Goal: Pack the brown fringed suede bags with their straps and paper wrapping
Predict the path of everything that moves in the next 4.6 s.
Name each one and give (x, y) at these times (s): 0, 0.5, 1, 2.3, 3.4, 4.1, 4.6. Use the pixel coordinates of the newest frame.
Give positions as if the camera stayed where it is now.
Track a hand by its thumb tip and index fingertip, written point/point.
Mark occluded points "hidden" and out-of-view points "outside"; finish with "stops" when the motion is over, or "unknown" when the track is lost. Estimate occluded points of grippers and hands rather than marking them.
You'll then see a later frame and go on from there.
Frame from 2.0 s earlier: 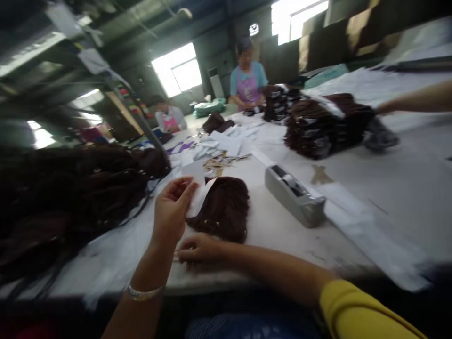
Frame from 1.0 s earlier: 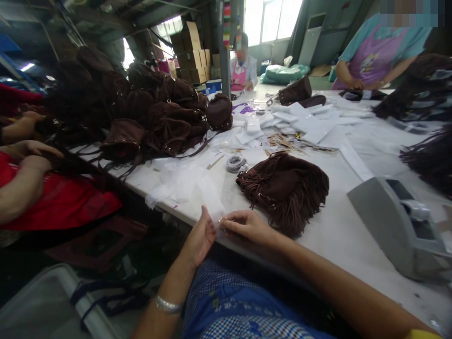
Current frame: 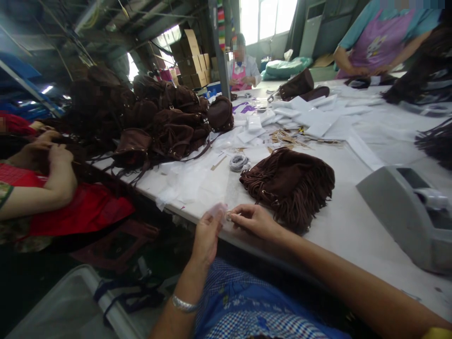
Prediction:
brown strap with metal buckle: (230, 217) (234, 212) (234, 212) (236, 208) (235, 212) (235, 215) (233, 211)
translucent white wrapping sleeve: (218, 214) (217, 210) (220, 210) (220, 212) (220, 211) (227, 215) (224, 209)
left hand: (224, 210)/(222, 205) (216, 204)/(215, 205) (216, 206)/(217, 202) (221, 206)/(220, 207) (226, 208)/(221, 203) (237, 215)/(237, 212) (231, 212)/(231, 210)
right hand: (230, 217)/(229, 220) (233, 212)/(234, 215) (235, 212)/(236, 215) (237, 211)/(237, 211) (236, 217)/(233, 212) (243, 218)/(232, 198) (253, 217)/(242, 202)

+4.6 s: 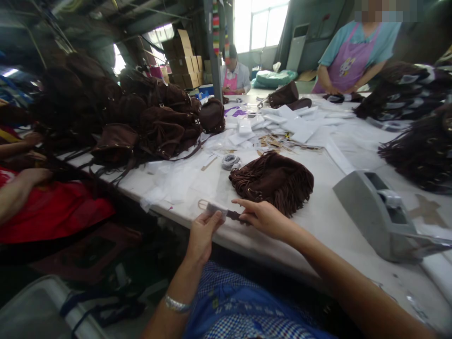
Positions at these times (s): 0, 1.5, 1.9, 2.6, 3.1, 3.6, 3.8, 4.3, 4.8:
brown strap with metal buckle: (223, 211) (228, 214) (231, 215) (238, 220) (243, 224) (240, 222) (231, 225) (221, 224) (219, 219)
translucent white wrapping sleeve: (214, 209) (220, 212) (224, 213) (232, 219) (241, 224) (240, 222) (231, 225) (221, 224) (219, 219)
left hand: (221, 211)/(221, 210) (245, 222)/(242, 224) (253, 224)/(249, 225) (263, 248)/(261, 236) (219, 220)/(221, 208) (215, 221)/(216, 215) (217, 221)/(217, 214) (218, 231)/(219, 211) (213, 217)/(214, 210)
right hand: (242, 216)/(232, 201) (248, 216)/(242, 207) (263, 224)/(253, 212) (262, 229)/(260, 224) (277, 220)/(273, 222) (280, 222)/(265, 213) (244, 229)/(237, 218) (225, 229)/(226, 225) (224, 224)/(223, 221)

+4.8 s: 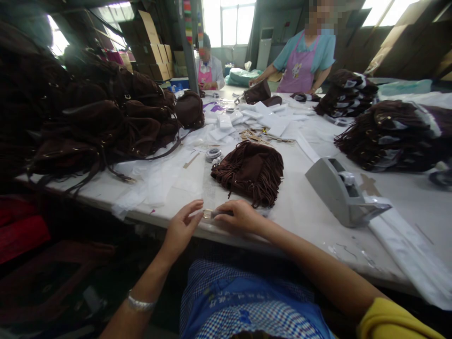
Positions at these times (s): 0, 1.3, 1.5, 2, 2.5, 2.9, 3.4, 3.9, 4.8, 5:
brown strap with metal buckle: (210, 215) (234, 231) (253, 242) (271, 243) (271, 247) (262, 236) (257, 219) (258, 219) (276, 190) (274, 189)
translucent white wrapping sleeve: (210, 215) (236, 231) (255, 243) (271, 245) (271, 247) (262, 236) (257, 219) (258, 219) (276, 190) (274, 189)
left hand: (204, 213)/(204, 206) (231, 234)/(228, 224) (249, 245)/(247, 239) (257, 252)/(276, 246) (256, 243)/(273, 238) (248, 229)/(253, 222) (252, 216)/(245, 207) (263, 222)/(259, 216) (265, 196)/(264, 197) (267, 193)/(273, 185)
right hand: (215, 219)/(214, 216) (241, 238)/(238, 231) (260, 252)/(255, 247) (271, 246)/(271, 257) (277, 243)/(270, 248) (279, 236)/(269, 233) (275, 232)/(268, 212) (274, 228)/(267, 218) (283, 194)/(279, 196) (283, 186)/(275, 188)

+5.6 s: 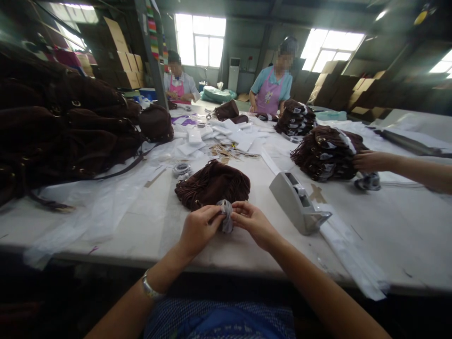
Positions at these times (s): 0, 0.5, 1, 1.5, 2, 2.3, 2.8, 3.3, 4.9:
brown strap with metal buckle: (225, 216) (222, 217) (217, 218) (219, 216) (202, 211) (179, 213) (175, 223) (179, 223) hidden
translucent white wrapping sleeve: (225, 216) (222, 217) (217, 218) (219, 216) (202, 211) (179, 213) (175, 223) (179, 223) hidden
left hand: (223, 215)/(227, 210) (220, 217)/(223, 209) (215, 223)/(218, 214) (219, 219)/(216, 210) (203, 217)/(203, 211) (175, 212)/(175, 212) (169, 221)/(170, 220) (179, 223)/(181, 217) unknown
right hand: (232, 214)/(231, 207) (224, 218)/(228, 211) (222, 220)/(224, 221) (222, 218)/(220, 214) (204, 220)/(205, 213) (205, 227)/(196, 215) (191, 235)/(188, 215) (183, 233)/(184, 224) (321, 188)/(328, 196)

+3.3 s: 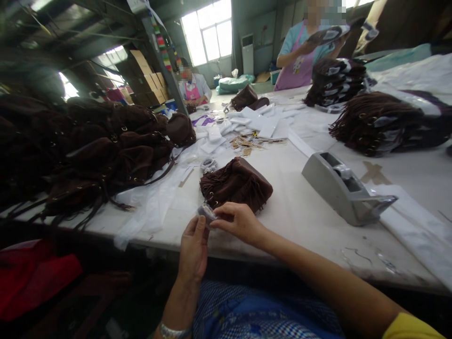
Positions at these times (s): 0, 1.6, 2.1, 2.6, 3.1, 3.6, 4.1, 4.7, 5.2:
brown strap with metal buckle: (206, 216) hidden hidden (235, 210) (228, 206) (233, 207) (232, 209) (242, 210) (246, 212)
translucent white wrapping sleeve: (206, 216) hidden hidden (235, 210) (228, 206) (233, 207) (232, 209) (242, 210) (246, 212)
brown paper strip: (374, 173) (374, 173) (372, 156) (389, 136) (246, 204) (243, 203) (243, 206) hidden hidden
right hand: (210, 225)/(211, 217) (379, 165)/(392, 175) (371, 162)/(375, 164) (390, 135)/(379, 138) (256, 204)/(252, 205) (244, 204)/(241, 203) (248, 205)/(244, 205) (247, 210)/(241, 207) (250, 212)/(247, 215)

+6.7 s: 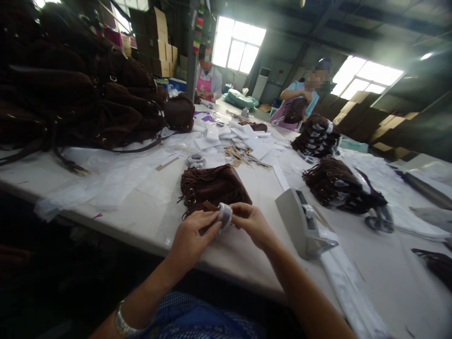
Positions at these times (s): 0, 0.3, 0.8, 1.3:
left hand: (220, 223)/(224, 213) (219, 222)/(222, 212) (222, 221)/(220, 208) (221, 219)/(213, 207)

